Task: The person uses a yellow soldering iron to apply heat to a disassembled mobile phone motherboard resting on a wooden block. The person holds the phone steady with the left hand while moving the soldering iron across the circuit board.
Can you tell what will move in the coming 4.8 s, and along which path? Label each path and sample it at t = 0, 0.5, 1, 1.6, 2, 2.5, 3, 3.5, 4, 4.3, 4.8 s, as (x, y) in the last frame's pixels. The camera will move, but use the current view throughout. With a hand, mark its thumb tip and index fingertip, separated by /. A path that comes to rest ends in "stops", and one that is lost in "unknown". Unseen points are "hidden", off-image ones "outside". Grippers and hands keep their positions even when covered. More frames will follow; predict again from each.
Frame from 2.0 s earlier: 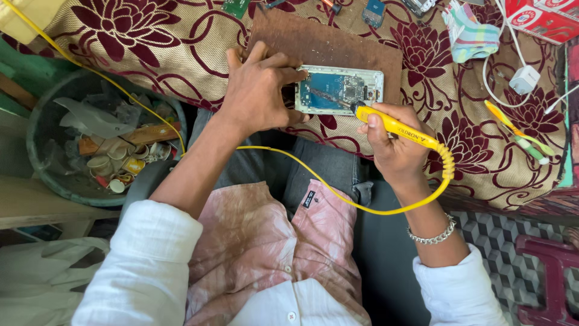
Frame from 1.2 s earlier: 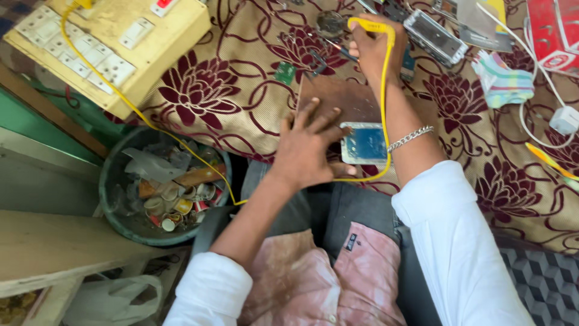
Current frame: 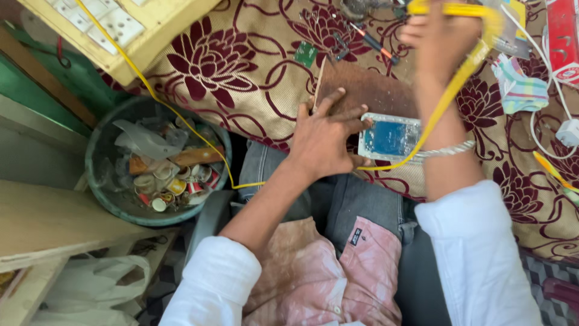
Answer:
yellow soldering iron: (430, 8) (457, 140) (452, 144) (432, 171) (427, 172) (427, 171) (425, 171) (418, 168) (439, 150) (442, 146) (419, 159)
disassembled white phone with blue circuit board: (398, 139) (398, 136) (400, 136) (399, 138) (398, 138) (396, 137) (395, 134) (391, 131) stops
left hand: (364, 167)/(368, 124) (359, 161)/(364, 119) (362, 163)/(366, 117) (359, 162)/(366, 119) (360, 162)/(366, 119) (360, 159)/(365, 117) (363, 155)/(362, 116) (363, 155)/(360, 114) stops
right hand: outside/(428, 6) (482, 131)/(459, 138) (473, 135)/(455, 138) (441, 167)/(442, 167) (435, 169)/(438, 169) (436, 170)/(440, 168) (431, 170)/(435, 171) (422, 165)/(428, 172) (454, 146)/(448, 154) (460, 140)/(455, 150) (423, 157)/(427, 158)

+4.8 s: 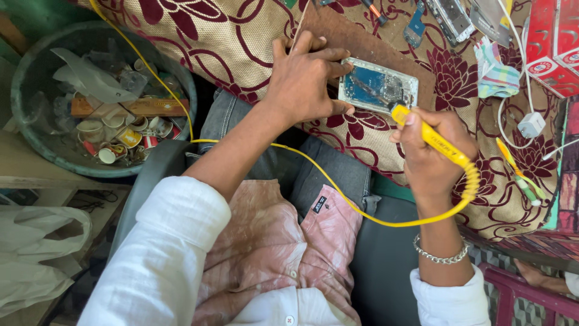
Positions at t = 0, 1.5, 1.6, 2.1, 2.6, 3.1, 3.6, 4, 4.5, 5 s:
yellow soldering iron: (405, 118) (418, 118) (416, 118) (418, 118) (417, 117) (429, 113) (443, 110) (444, 109) (437, 107) (434, 108)
right hand: (411, 114)/(413, 117) (432, 116)/(431, 118) (431, 116)/(428, 119) (433, 117)/(431, 120) (431, 116)/(429, 117) (449, 110)/(440, 112) (467, 103)/(451, 110) (467, 103)/(450, 107) (457, 102)/(444, 103) (455, 103)/(444, 104)

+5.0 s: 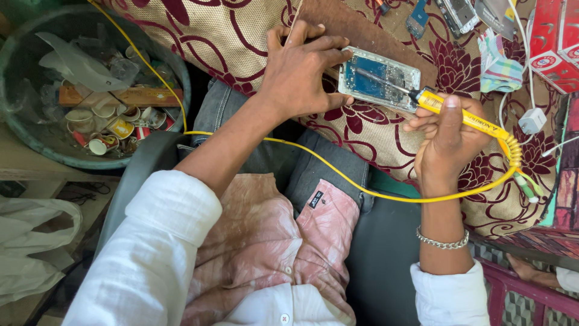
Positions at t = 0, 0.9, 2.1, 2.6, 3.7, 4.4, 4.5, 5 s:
yellow soldering iron: (432, 102) (421, 113) (418, 112) (414, 116) (402, 123) (465, 107) (463, 109) (468, 111)
right hand: (454, 98)/(443, 99) (432, 113)/(433, 109) (433, 115)/(432, 111) (426, 117)/(427, 114) (404, 123)/(413, 117) (491, 104)/(474, 106) (488, 103)/(471, 108) (489, 105)/(471, 112)

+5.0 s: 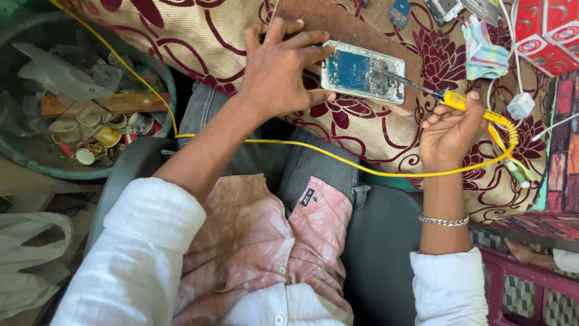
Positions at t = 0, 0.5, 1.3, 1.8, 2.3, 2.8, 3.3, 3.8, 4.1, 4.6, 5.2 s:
yellow soldering iron: (456, 101) (460, 110) (454, 112) (447, 115) (449, 113) (452, 112) (411, 103) (401, 105) (399, 107) (421, 95) (406, 99)
right hand: (477, 94)/(459, 102) (487, 102)/(471, 111) (478, 105)/(468, 112) (465, 111)/(462, 116) (467, 108)/(464, 114) (474, 107)/(467, 108) (429, 104)/(424, 95) (415, 106)/(414, 100) (412, 107)/(410, 104) (444, 89)/(425, 89) (426, 98)/(416, 94)

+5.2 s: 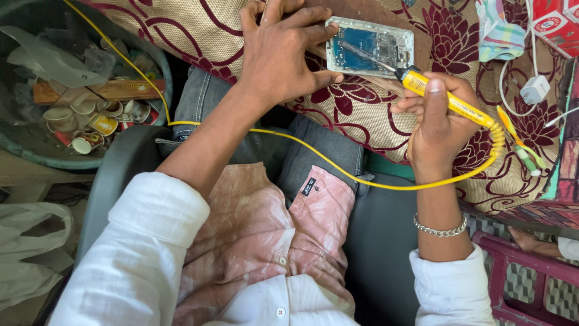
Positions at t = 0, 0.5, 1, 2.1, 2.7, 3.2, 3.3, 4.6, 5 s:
yellow soldering iron: (417, 83) (436, 85) (478, 78) (462, 85) (453, 96) (451, 98) (450, 97) (453, 91) (447, 89)
disassembled white phone with blue circuit board: (370, 48) (388, 44) (398, 53) (387, 58) (385, 60) stops
left hand: (338, 78)/(332, 27) (347, 77)/(343, 26) (361, 84)/(352, 36) (351, 85)/(344, 35) (347, 84)/(344, 34) (343, 82)/(344, 31) (344, 81)/(344, 30) (343, 78)/(343, 30) (341, 77)/(341, 30)
right hand: (440, 82)/(428, 77) (460, 77)/(442, 81) (503, 70)/(481, 79) (480, 76)/(469, 85) (470, 90)/(463, 97) (470, 91)/(464, 99) (469, 90)/(462, 99) (479, 88)/(454, 90) (470, 85)/(451, 88)

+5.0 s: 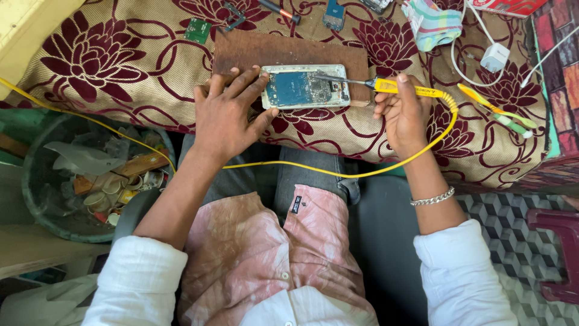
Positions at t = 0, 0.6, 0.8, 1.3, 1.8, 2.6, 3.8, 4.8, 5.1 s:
yellow soldering iron: (386, 86) (387, 89) (386, 90) (386, 92) (385, 92) (383, 94) (395, 106) stops
right hand: (404, 77)/(390, 84) (403, 81)/(391, 85) (402, 82)/(391, 85) (401, 85)/(390, 86) (400, 85)/(388, 87) (397, 89)/(384, 89) (409, 97)/(401, 100) (418, 97)/(413, 99) (414, 95)/(409, 99)

